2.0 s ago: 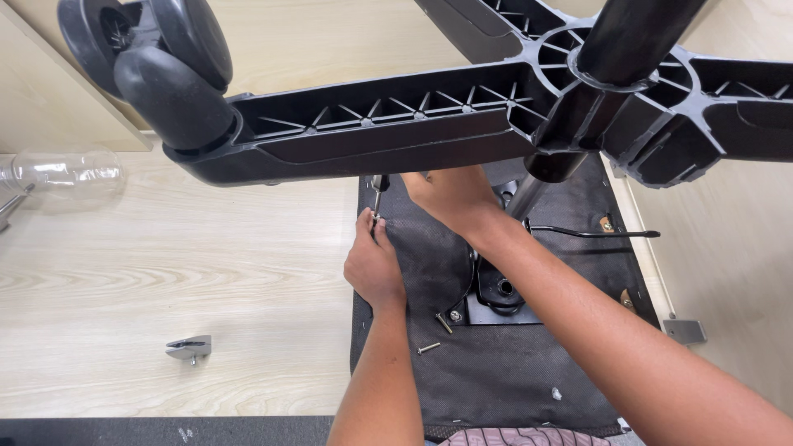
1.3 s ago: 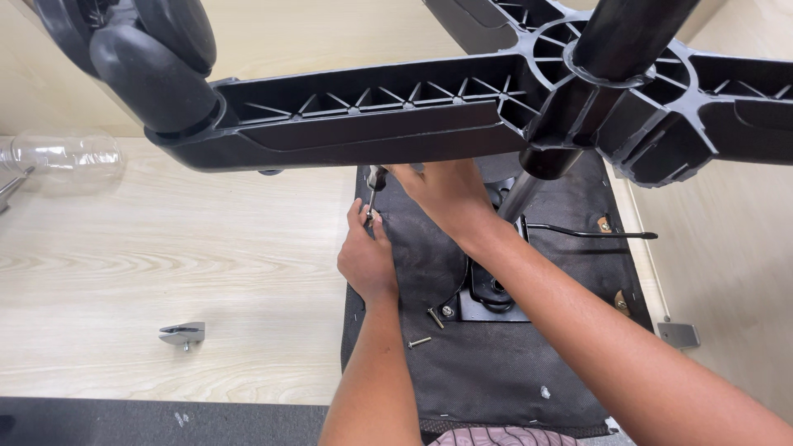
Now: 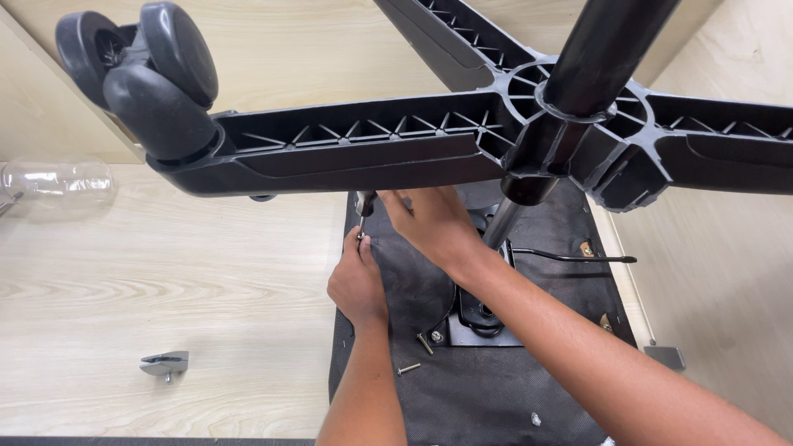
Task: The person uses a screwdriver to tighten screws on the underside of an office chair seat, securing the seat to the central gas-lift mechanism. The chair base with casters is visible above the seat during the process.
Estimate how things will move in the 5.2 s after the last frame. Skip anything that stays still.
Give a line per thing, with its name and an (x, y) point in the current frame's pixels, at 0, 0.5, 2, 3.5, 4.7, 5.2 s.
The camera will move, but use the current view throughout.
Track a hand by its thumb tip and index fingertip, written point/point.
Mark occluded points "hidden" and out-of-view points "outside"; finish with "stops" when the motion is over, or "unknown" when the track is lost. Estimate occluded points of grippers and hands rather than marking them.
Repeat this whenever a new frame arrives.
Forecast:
right hand: (378, 187)/(378, 189) (377, 192)/(385, 191) (371, 202)/(375, 191) (384, 190)/(389, 193) (366, 199)/(371, 191) (377, 192)/(381, 196)

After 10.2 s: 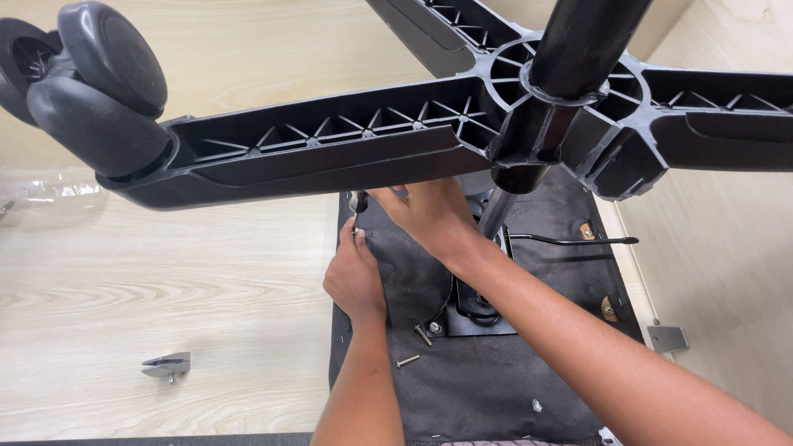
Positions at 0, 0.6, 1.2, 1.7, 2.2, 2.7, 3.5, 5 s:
right hand: (370, 185)/(383, 191) (362, 184)/(378, 191) (372, 184)/(376, 188) (367, 184)/(391, 199) (365, 188)/(382, 190) (369, 188)/(375, 188) (361, 193)/(365, 190) (367, 186)/(372, 188)

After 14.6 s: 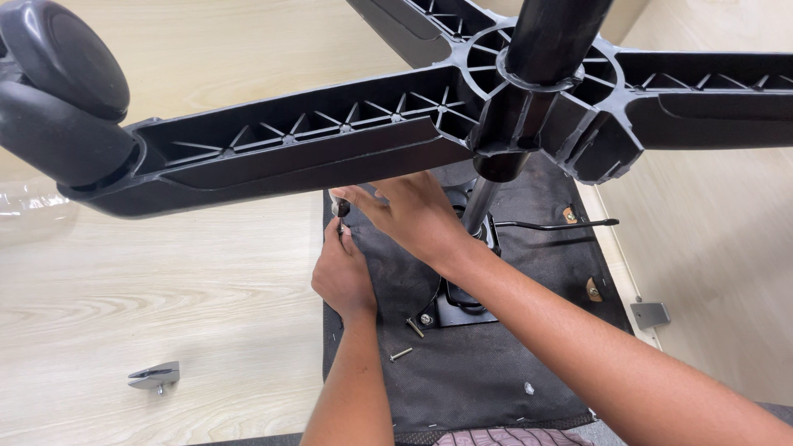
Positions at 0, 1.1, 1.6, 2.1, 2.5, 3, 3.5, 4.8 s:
right hand: (344, 198)/(348, 185) (352, 193)/(374, 198) (347, 202)/(362, 187) (348, 191)/(369, 202) (343, 194)/(369, 205) (347, 188)/(354, 190) (351, 185)/(363, 185) (350, 193)/(360, 191)

